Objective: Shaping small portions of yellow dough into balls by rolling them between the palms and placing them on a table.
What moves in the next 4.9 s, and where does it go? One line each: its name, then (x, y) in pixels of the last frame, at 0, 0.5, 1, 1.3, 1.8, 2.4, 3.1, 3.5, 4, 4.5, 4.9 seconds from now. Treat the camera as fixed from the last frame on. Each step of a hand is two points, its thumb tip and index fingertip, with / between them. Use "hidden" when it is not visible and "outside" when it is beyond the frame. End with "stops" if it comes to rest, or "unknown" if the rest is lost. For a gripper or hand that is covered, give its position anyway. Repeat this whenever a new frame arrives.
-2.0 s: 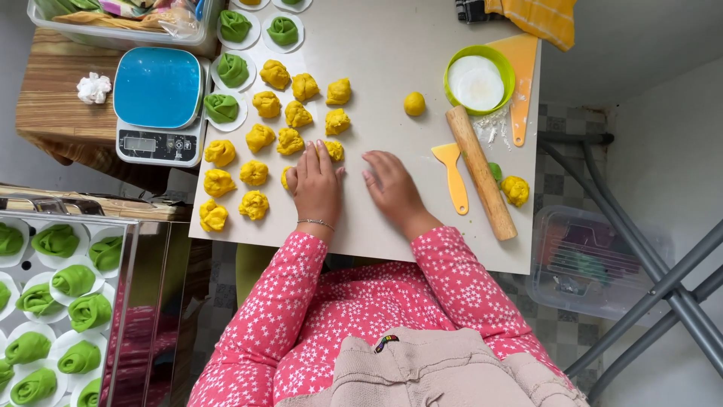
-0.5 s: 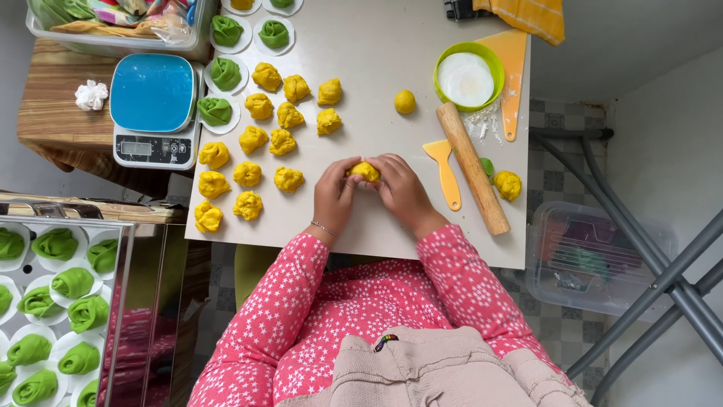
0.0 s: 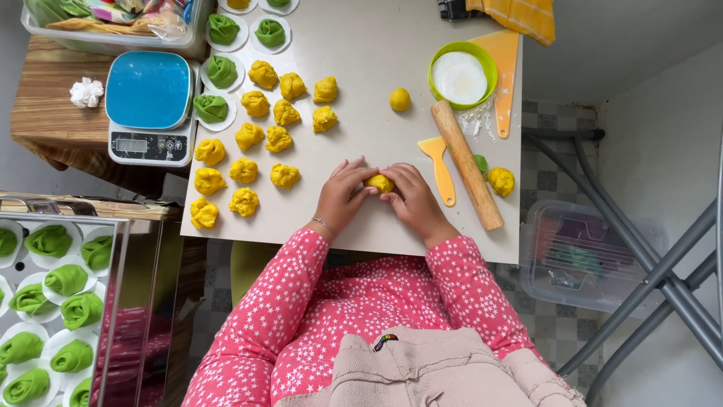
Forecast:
left hand: (377, 188)/(376, 169) (377, 194)/(375, 174) (374, 189)/(374, 178) (372, 188)/(369, 185) (368, 181)/(373, 171) (368, 185)/(368, 180) (375, 191)/(376, 170) (376, 190)/(377, 170) (375, 189)/(373, 181) (379, 191)/(374, 175) (371, 184)/(373, 174)
right hand: (381, 192)/(381, 170) (379, 198)/(377, 172) (374, 194)/(380, 178) (392, 189)/(381, 189) (370, 192)/(373, 168) (378, 187)/(375, 181) (379, 189)/(376, 164) (378, 185)/(375, 164) (380, 185)/(376, 179) (387, 181)/(376, 170) (373, 186)/(373, 163)

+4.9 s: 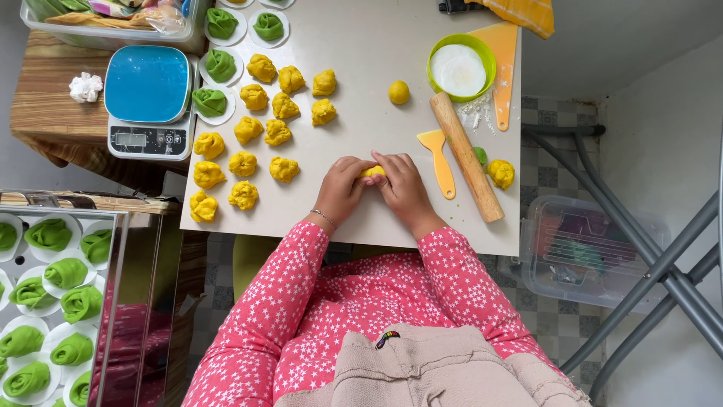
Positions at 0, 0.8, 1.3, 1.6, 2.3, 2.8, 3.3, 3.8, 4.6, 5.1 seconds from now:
left hand: (371, 176)/(374, 166) (374, 181)/(373, 170) (368, 175)/(369, 156) (368, 176)/(369, 170) (356, 161)/(358, 149) (376, 181)/(374, 155) (362, 176)/(368, 171) (372, 174)/(364, 170) (378, 185)/(374, 162) (365, 171)/(369, 168)
right hand: (373, 177)/(373, 155) (381, 172)/(384, 174) (388, 166)/(383, 145) (388, 170)/(382, 167) (383, 175)/(379, 166) (367, 184)/(376, 155) (360, 193)/(362, 157) (369, 186)/(370, 158) (383, 170)/(371, 155) (369, 188)/(369, 154)

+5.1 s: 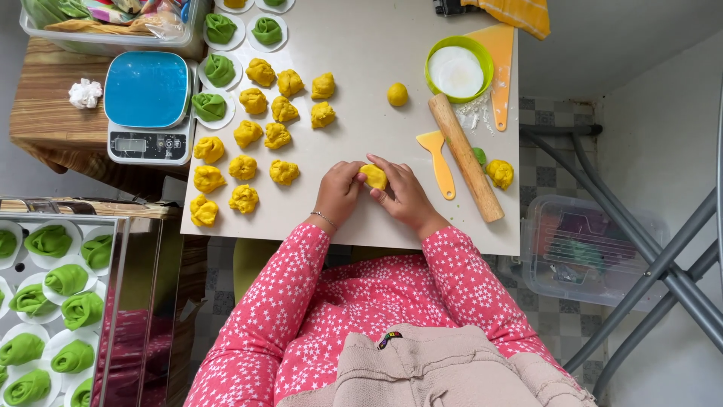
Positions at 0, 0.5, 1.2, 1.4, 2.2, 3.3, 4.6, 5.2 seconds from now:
left hand: (365, 173)/(368, 170) (366, 169)/(371, 160) (370, 179)/(367, 153) (363, 176)/(372, 166) (371, 175)/(371, 162) (362, 167)/(365, 162) (365, 169)/(369, 180) (376, 176)/(378, 177)
right hand: (370, 189)/(369, 156) (374, 181)/(379, 168) (369, 185)/(361, 164) (366, 185)/(370, 155) (376, 181)/(380, 171) (357, 193)/(371, 152) (358, 192)/(363, 161) (364, 185)/(372, 161)

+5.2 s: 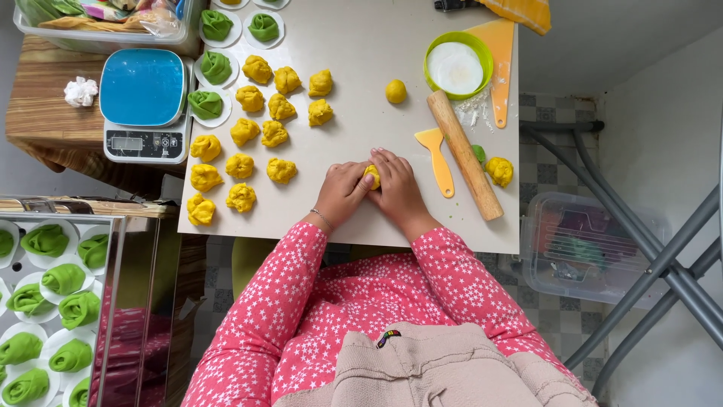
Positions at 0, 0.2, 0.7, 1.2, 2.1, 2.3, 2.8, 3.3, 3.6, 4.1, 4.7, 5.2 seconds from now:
left hand: (373, 174)/(376, 175) (377, 180)/(373, 177) (377, 181)/(371, 167) (368, 173)/(369, 174) (376, 190)/(376, 157) (378, 192)/(375, 156) (360, 171)/(363, 155) (363, 180)/(359, 177) (366, 172)/(367, 170) (382, 191)/(379, 158) (370, 178)/(373, 164) (363, 175)/(367, 169)
right hand: (362, 183)/(371, 158) (363, 184)/(372, 160) (361, 189)/(366, 152) (363, 182)/(366, 160) (378, 176)/(383, 179) (372, 173)/(380, 178) (365, 183)/(377, 169) (355, 196)/(361, 163) (362, 184)/(369, 161) (375, 179)/(375, 173) (375, 172)/(378, 176) (365, 181)/(375, 186)

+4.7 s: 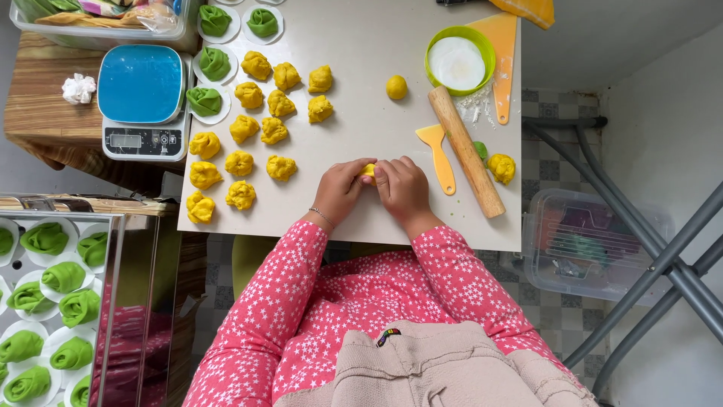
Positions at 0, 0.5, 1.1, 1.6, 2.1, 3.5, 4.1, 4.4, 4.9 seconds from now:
left hand: (371, 175)/(374, 161) (364, 172)/(368, 166) (359, 164)/(367, 170) (360, 167)/(370, 159) (364, 173)/(373, 172) (376, 178)/(376, 166) (362, 168)/(368, 157) (368, 175)/(366, 157) (368, 183)/(361, 182)
right hand: (375, 169)/(379, 173) (366, 178)/(376, 183) (355, 195)/(361, 158) (364, 180)/(364, 153) (378, 192)/(357, 152) (381, 171)/(375, 161) (371, 185)/(361, 149) (365, 179)/(359, 153) (355, 196)/(351, 165)

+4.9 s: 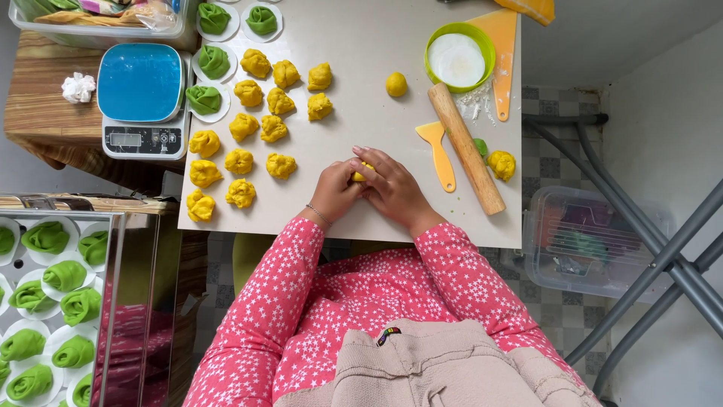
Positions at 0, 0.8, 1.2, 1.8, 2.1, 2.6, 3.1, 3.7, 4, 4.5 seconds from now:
yellow dough piece: (361, 172) (371, 186) (370, 175) (370, 172) (358, 174) (356, 174) (364, 179) (370, 172) (370, 170) (366, 167)
left hand: (368, 180)/(362, 179) (378, 188)/(371, 188) (363, 166)/(366, 185) (362, 168)/(369, 183) (375, 184)/(369, 174) (368, 177)/(363, 177) (374, 176)/(360, 189) (378, 180)/(368, 177) (382, 183)/(368, 174) (370, 174)/(362, 180)
right hand: (355, 193)/(351, 162) (354, 202)/(360, 153) (359, 185)/(361, 160) (366, 180)/(360, 155) (352, 201)/(349, 160) (356, 196)/(348, 162) (355, 194)/(355, 155) (373, 175)/(372, 162) (376, 175)/(369, 158) (368, 181)/(364, 143)

